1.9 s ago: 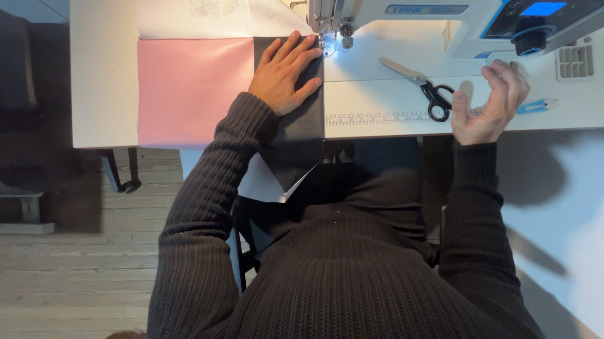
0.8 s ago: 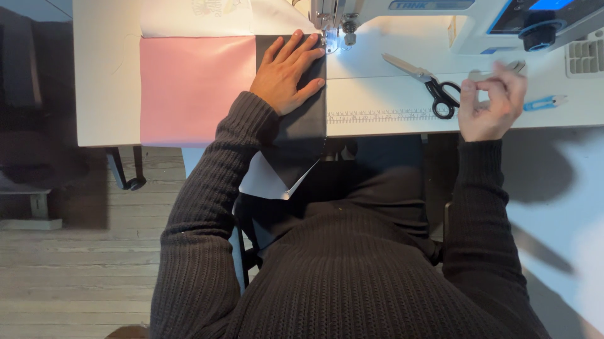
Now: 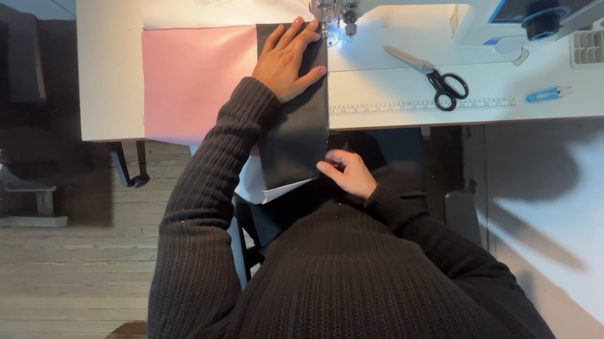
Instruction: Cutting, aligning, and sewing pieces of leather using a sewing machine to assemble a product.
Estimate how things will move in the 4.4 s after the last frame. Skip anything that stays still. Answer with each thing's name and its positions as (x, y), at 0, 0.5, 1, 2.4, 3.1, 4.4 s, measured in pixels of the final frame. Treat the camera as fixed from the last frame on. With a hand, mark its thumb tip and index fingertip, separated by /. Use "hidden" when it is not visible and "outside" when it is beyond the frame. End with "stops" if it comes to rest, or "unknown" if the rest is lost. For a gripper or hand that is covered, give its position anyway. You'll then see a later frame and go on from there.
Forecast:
pink, black and white leather bag panel: (238, 87) (238, 84) (241, 82) (240, 62) (242, 52) (242, 45)
left hand: (322, 69)/(313, 39) (325, 80)/(312, 29) (290, 110)/(278, 50) (279, 85)/(252, 20) (280, 71)/(254, 6) (297, 160)/(305, 109)
right hand: (321, 166)/(325, 165) (324, 169)/(326, 172) (325, 165)/(326, 166) (325, 148)/(337, 133) (317, 148)/(319, 117) (315, 142)/(320, 107)

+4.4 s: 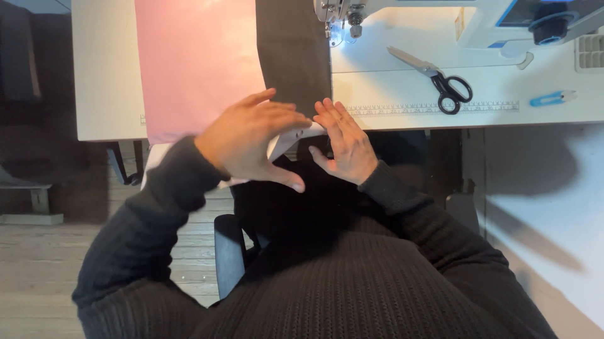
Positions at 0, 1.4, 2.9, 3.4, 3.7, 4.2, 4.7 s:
pink, black and white leather bag panel: (238, 52) (240, 45) (237, 34) (238, 30) (237, 25) stops
left hand: (295, 169)/(303, 117) (265, 141)/(256, 133) (269, 126)/(270, 88) (271, 120)/(259, 115) (276, 124)/(260, 108) (279, 123)/(261, 100) (279, 118)/(260, 94)
right hand: (313, 148)/(318, 113) (309, 140)/(315, 113) (293, 130)/(317, 79) (296, 136)/(314, 88) (296, 134)/(316, 85) (295, 133)/(320, 82) (294, 134)/(322, 80)

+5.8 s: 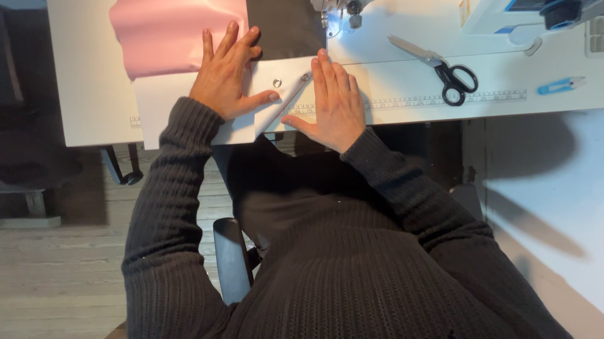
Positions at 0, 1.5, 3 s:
pink, black and white leather bag panel: (229, 14) outside outside
left hand: (279, 94)/(252, 33) (277, 88)/(246, 9) (280, 88)/(247, 8)
right hand: (284, 120)/(321, 58) (296, 108)/(337, 42) (484, 80)/(524, 50)

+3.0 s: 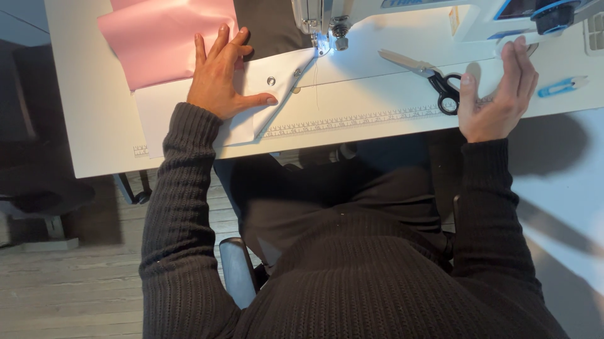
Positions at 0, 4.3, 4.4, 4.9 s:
pink, black and white leather bag panel: (219, 14) (143, 91) (126, 95) (124, 134)
black-handled scissors: (433, 74) (433, 74) (433, 74) (399, 115)
left hand: (275, 103)/(239, 31) (216, 166)/(176, 115) (207, 173)/(169, 126) (226, 191)/(181, 157)

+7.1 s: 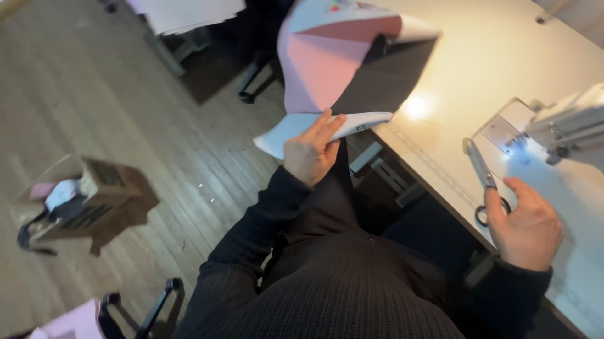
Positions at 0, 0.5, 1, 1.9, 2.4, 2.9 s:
pink, black and white leather bag panel: (344, 75) (257, 167) (199, 248) (178, 97) (171, 56) outside
left hand: (334, 140)/(340, 116) (187, 220)/(205, 198) (93, 275)/(108, 247) outside outside outside
right hand: (479, 198)/(494, 191) (385, 116)/(376, 104) (267, 238)/(254, 239) (316, 74)/(308, 75) outside/(293, 12) outside

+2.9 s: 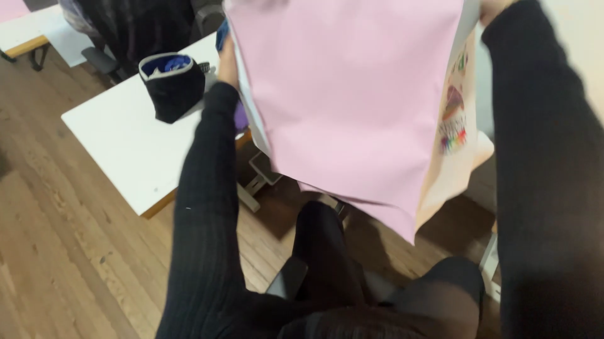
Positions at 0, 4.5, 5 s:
left hand: (228, 35)/(247, 33) outside outside
right hand: (444, 11)/(446, 3) (390, 284)/(367, 284) outside

